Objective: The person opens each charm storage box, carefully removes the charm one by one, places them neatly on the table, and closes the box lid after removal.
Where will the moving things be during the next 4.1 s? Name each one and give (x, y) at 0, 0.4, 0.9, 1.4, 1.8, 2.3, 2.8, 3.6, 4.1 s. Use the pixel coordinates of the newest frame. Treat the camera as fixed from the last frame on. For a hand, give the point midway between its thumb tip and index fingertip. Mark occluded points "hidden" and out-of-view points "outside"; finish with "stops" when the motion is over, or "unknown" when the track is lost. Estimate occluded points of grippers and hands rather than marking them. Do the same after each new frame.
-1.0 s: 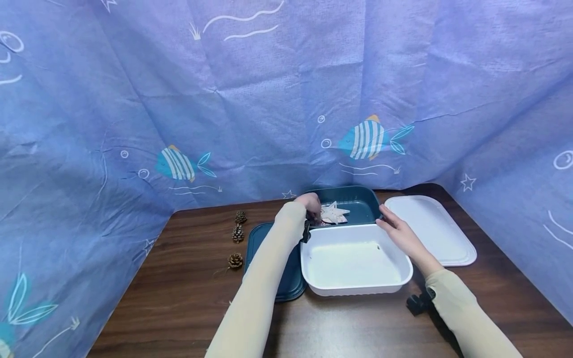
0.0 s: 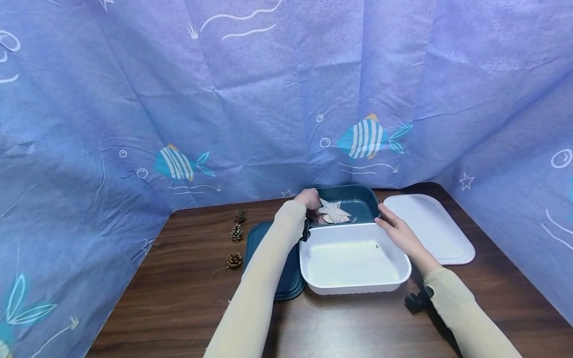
white star ornament: (332, 209) (331, 205) (327, 193) (316, 177) (284, 166) (238, 162) (197, 172) (197, 216) (200, 223)
left hand: (318, 209) (318, 203) (313, 192) (300, 176) (268, 166) (218, 163) (177, 178) (179, 223) (183, 231)

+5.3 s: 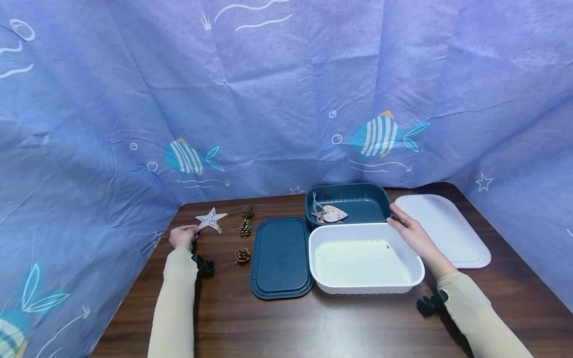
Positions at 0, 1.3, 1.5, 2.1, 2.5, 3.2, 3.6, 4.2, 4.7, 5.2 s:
left hand: (195, 230) (191, 219) (195, 209) (241, 174) (274, 157) (322, 174) (332, 193) (332, 210) (330, 214) (328, 213)

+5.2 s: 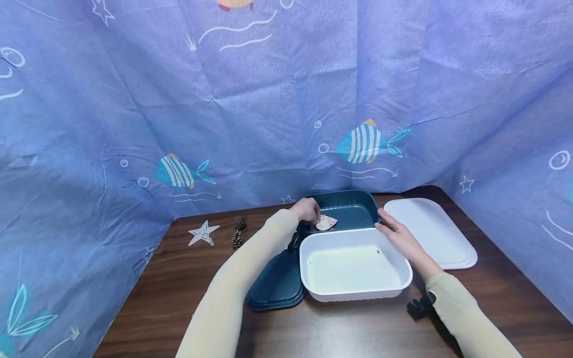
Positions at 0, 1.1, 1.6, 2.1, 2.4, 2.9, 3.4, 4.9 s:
cream heart ornament: (326, 223) (306, 184) (273, 179) (223, 180) (192, 189) (173, 216) (184, 246) (190, 259)
left hand: (318, 220) (300, 176) (264, 170) (210, 175) (177, 186) (157, 213) (170, 243) (173, 258)

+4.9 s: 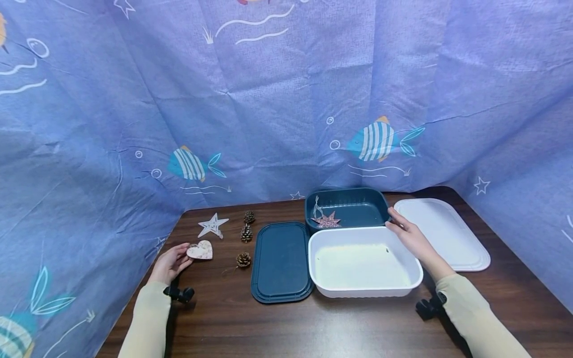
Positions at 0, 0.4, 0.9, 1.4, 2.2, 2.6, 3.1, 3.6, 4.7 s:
left hand: (184, 249) (191, 248) (204, 253) (208, 257) (197, 258) (195, 259) (194, 256) (197, 246) (251, 200)

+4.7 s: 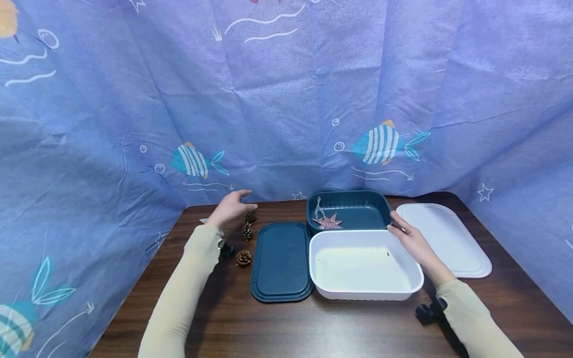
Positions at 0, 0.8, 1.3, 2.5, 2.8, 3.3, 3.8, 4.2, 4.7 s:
pink glitter star ornament: (329, 223) (329, 223) (329, 223) (334, 224) (334, 223) (336, 223) (332, 208) (331, 195) (311, 189)
left hand: (254, 198) (313, 179) (333, 196) (330, 225) (330, 226) (330, 224) (334, 206) (331, 193) (311, 188)

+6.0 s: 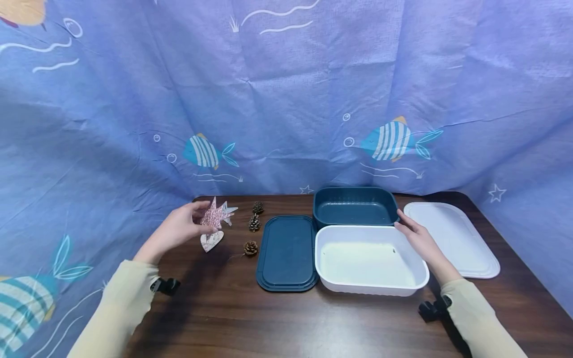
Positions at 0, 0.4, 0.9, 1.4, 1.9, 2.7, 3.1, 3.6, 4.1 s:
pink glitter star ornament: (213, 216) (204, 252) (201, 274) (196, 278) (194, 277) (191, 276) stops
left hand: (212, 217) (203, 253) (198, 274) (192, 281) (191, 279) (188, 280) (188, 279) (187, 277) (201, 246)

